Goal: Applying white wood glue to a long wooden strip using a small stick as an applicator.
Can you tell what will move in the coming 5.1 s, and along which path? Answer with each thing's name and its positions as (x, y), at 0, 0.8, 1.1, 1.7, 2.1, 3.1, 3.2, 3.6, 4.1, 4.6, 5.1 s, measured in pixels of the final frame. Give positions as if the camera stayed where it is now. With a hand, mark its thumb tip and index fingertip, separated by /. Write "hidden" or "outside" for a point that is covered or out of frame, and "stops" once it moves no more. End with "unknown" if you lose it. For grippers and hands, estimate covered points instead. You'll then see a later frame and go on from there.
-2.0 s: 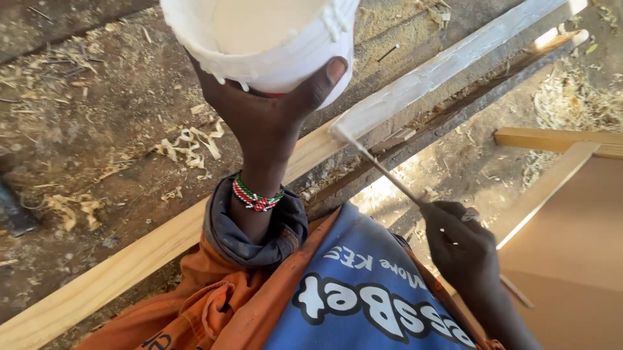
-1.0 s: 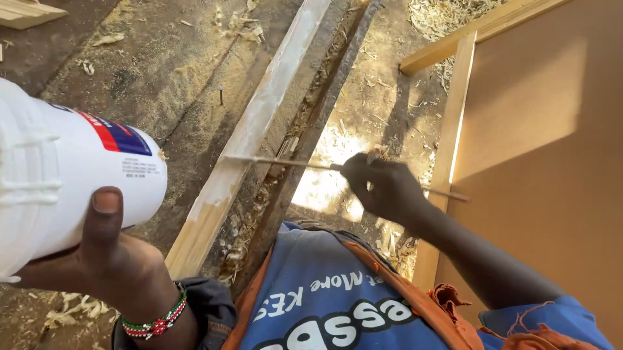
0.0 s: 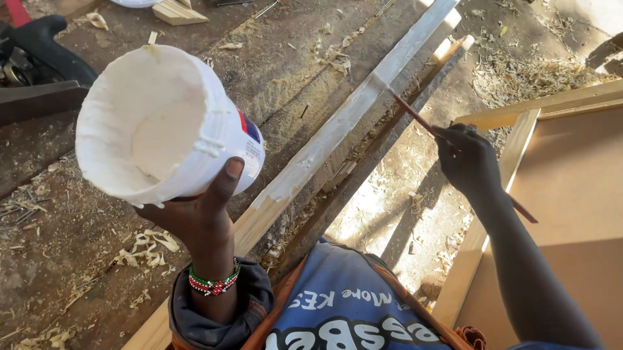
white plastic glue tub: (167, 126) (168, 130) (170, 139) (180, 152) (203, 169) outside outside outside outside outside outside
thin wooden applicator stick: (453, 146) (421, 179) (397, 226) (430, 202) (409, 250) (402, 290) (409, 303) outside (322, 290) (90, 219) (101, 204)
left hand: (232, 158)/(134, 140) (236, 162)/(137, 140) (239, 164)/(143, 144) (242, 170)/(131, 150) (264, 178)/(142, 154) outside outside outside outside outside outside
right hand: (440, 137)/(431, 128) (412, 172)/(401, 163) (393, 229)/(378, 219) (419, 196)/(405, 185) (397, 243)/(384, 239) (392, 291)/(381, 285) (405, 306)/(397, 300) outside outside (395, 140)/(376, 124) (373, 136)/(361, 113)

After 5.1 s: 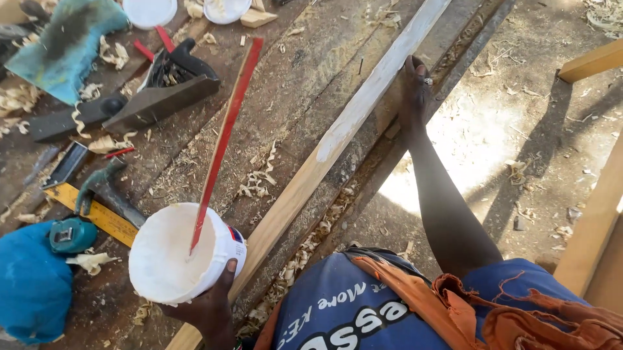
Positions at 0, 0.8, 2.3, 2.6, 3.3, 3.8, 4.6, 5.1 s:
white plastic glue tub: (185, 253) (191, 249) (178, 253) (178, 254) (208, 249) (211, 258) (197, 250) (186, 253)
thin wooden applicator stick: (226, 141) (251, 146) (230, 171) (229, 169) (280, 179) (304, 216) (357, 206) (358, 206)
left hand: (232, 262)/(155, 268) (239, 265)/(159, 277) (228, 268)/(143, 263) (227, 269)/(140, 266) (248, 274)/(162, 268) (253, 281)/(160, 273) (245, 273)/(154, 288) (235, 271)/(145, 282)
right hand: (423, 70)/(413, 56) (424, 76)/(409, 63) (318, 216)/(308, 183) (322, 214)/(310, 187) (276, 240)/(264, 233) (292, 227)/(292, 213) (362, 206)/(360, 197) (358, 209)/(358, 196)

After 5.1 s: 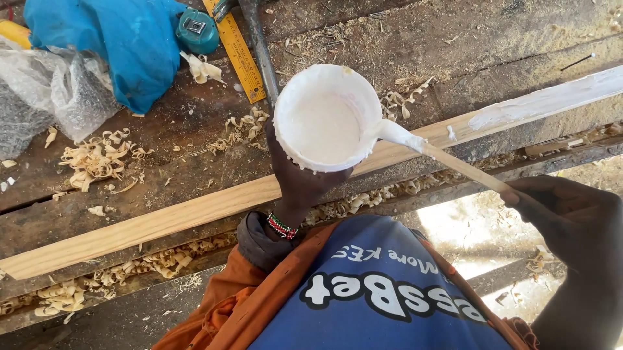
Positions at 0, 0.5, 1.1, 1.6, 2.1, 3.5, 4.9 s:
white plastic glue tub: (327, 119) (363, 115) (346, 113) (341, 113) (342, 112) (343, 112) (335, 109)
thin wooden applicator stick: (506, 190) (512, 214) (527, 224) (572, 220) (557, 229) (503, 232) (604, 213)
left hand: (352, 166)/(278, 117) (377, 175)/(309, 111) (364, 169)/(301, 107) (360, 167)/(300, 105) (361, 165)/(302, 104) (361, 164)/(300, 104) (356, 162)/(295, 102)
right hand: (505, 192)/(513, 181) (511, 221)/(515, 225) (524, 226)/(524, 221) (561, 209)/(560, 209) (548, 220)/(546, 219) (498, 225)/(491, 232) (596, 203)/(591, 204)

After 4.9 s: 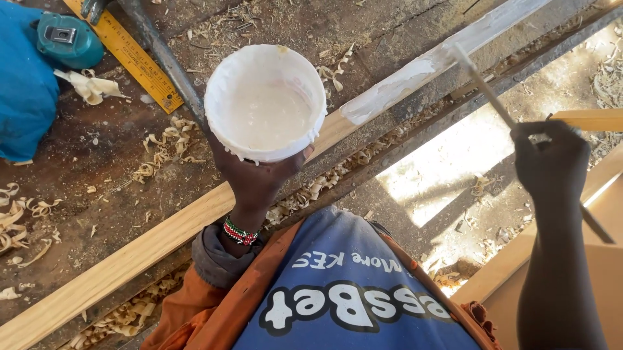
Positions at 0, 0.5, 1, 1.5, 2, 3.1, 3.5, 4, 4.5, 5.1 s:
white plastic glue tub: (265, 103) (264, 103) (225, 119) (91, 145) (62, 141) (89, 168) (87, 237) (129, 328) outside outside
thin wooden applicator stick: (526, 139) (454, 185) (444, 197) (454, 198) (471, 184) (378, 245) (470, 184) (400, 241) (368, 267) (341, 290)
left hand: (303, 154)/(217, 106) (303, 153)/(215, 108) (263, 150)/(282, 163) (190, 196)/(48, 182) (154, 189)/outside (171, 210)/(18, 206) (170, 261)/(8, 279) (201, 340)/outside outside outside
right hand: (518, 132)/(514, 134) (450, 181)/(447, 189) (441, 191)/(434, 198) (447, 189)/(442, 189) (465, 182)/(465, 180) (371, 240)/(366, 239) (459, 178)/(456, 175) (379, 235)/(370, 229) (352, 259)/(345, 258) (321, 280)/(318, 266)

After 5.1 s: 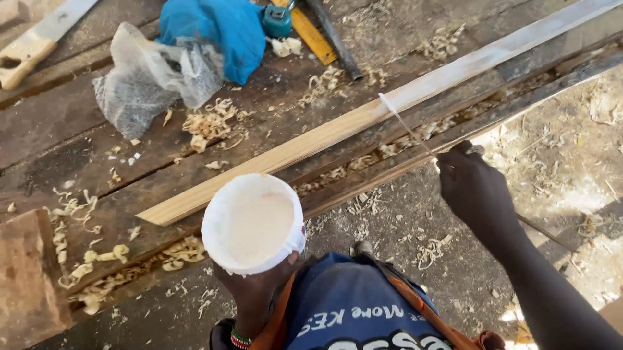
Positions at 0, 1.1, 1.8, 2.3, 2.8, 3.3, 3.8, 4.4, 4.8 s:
white plastic glue tub: (253, 224) (191, 206) (202, 172) (228, 148) (228, 149) (235, 137) (245, 133) (220, 126) (200, 130)
thin wooden applicator stick: (462, 178) (414, 208) (438, 187) (365, 196) (333, 198) (367, 217) (392, 204) (410, 189) (395, 206)
left hand: (297, 256)/(218, 230) (249, 231)/(179, 181) (266, 197)/(201, 134) (240, 191)/(191, 121) (242, 190)/(195, 123) (246, 178)/(195, 113) (256, 178)/(203, 110) (236, 168)/(176, 112) (228, 174)/(154, 130)
right hand: (445, 165)/(440, 162) (394, 193)/(399, 195) (423, 170)/(422, 168) (372, 200)/(374, 195) (321, 196)/(325, 195) (364, 217)/(358, 222) (380, 199)/(387, 197) (399, 183)/(399, 181) (383, 199)/(383, 195)

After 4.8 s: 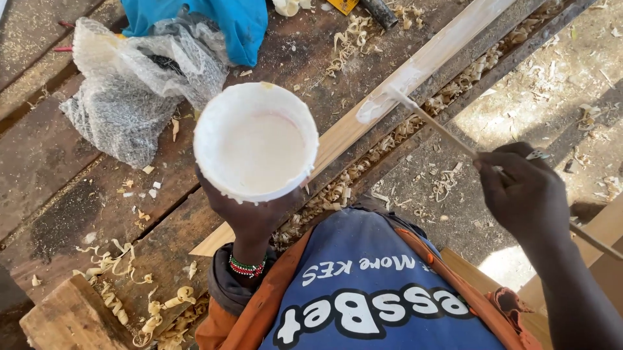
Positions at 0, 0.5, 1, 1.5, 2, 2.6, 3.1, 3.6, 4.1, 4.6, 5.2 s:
white plastic glue tub: (256, 142) (203, 161) (160, 207) (164, 209) (168, 207) (170, 206) (166, 210) (167, 208) (186, 206) (171, 213) (165, 220)
thin wooden applicator stick: (498, 172) (502, 162) (470, 185) (474, 194) (436, 219) (431, 223) (418, 232) (536, 151) (518, 173) (454, 210) (401, 283)
left hand: (298, 183)/(208, 161) (263, 188)/(162, 200) (221, 217)/(133, 249) (223, 219)/(136, 250) (222, 217)/(132, 248) (230, 214)/(138, 250) (227, 207)/(130, 233) (215, 208)/(126, 237) (228, 206)/(143, 225) (227, 212)/(148, 223) (222, 232)/(130, 230)
right hand: (481, 167)/(477, 162) (489, 160)/(486, 156) (451, 184)/(445, 177) (453, 192)/(453, 184) (427, 216)/(423, 210) (422, 218)/(417, 215) (406, 223)/(397, 224) (521, 142)/(512, 138) (499, 153)/(492, 148) (423, 207)/(417, 198) (372, 274)/(365, 267)

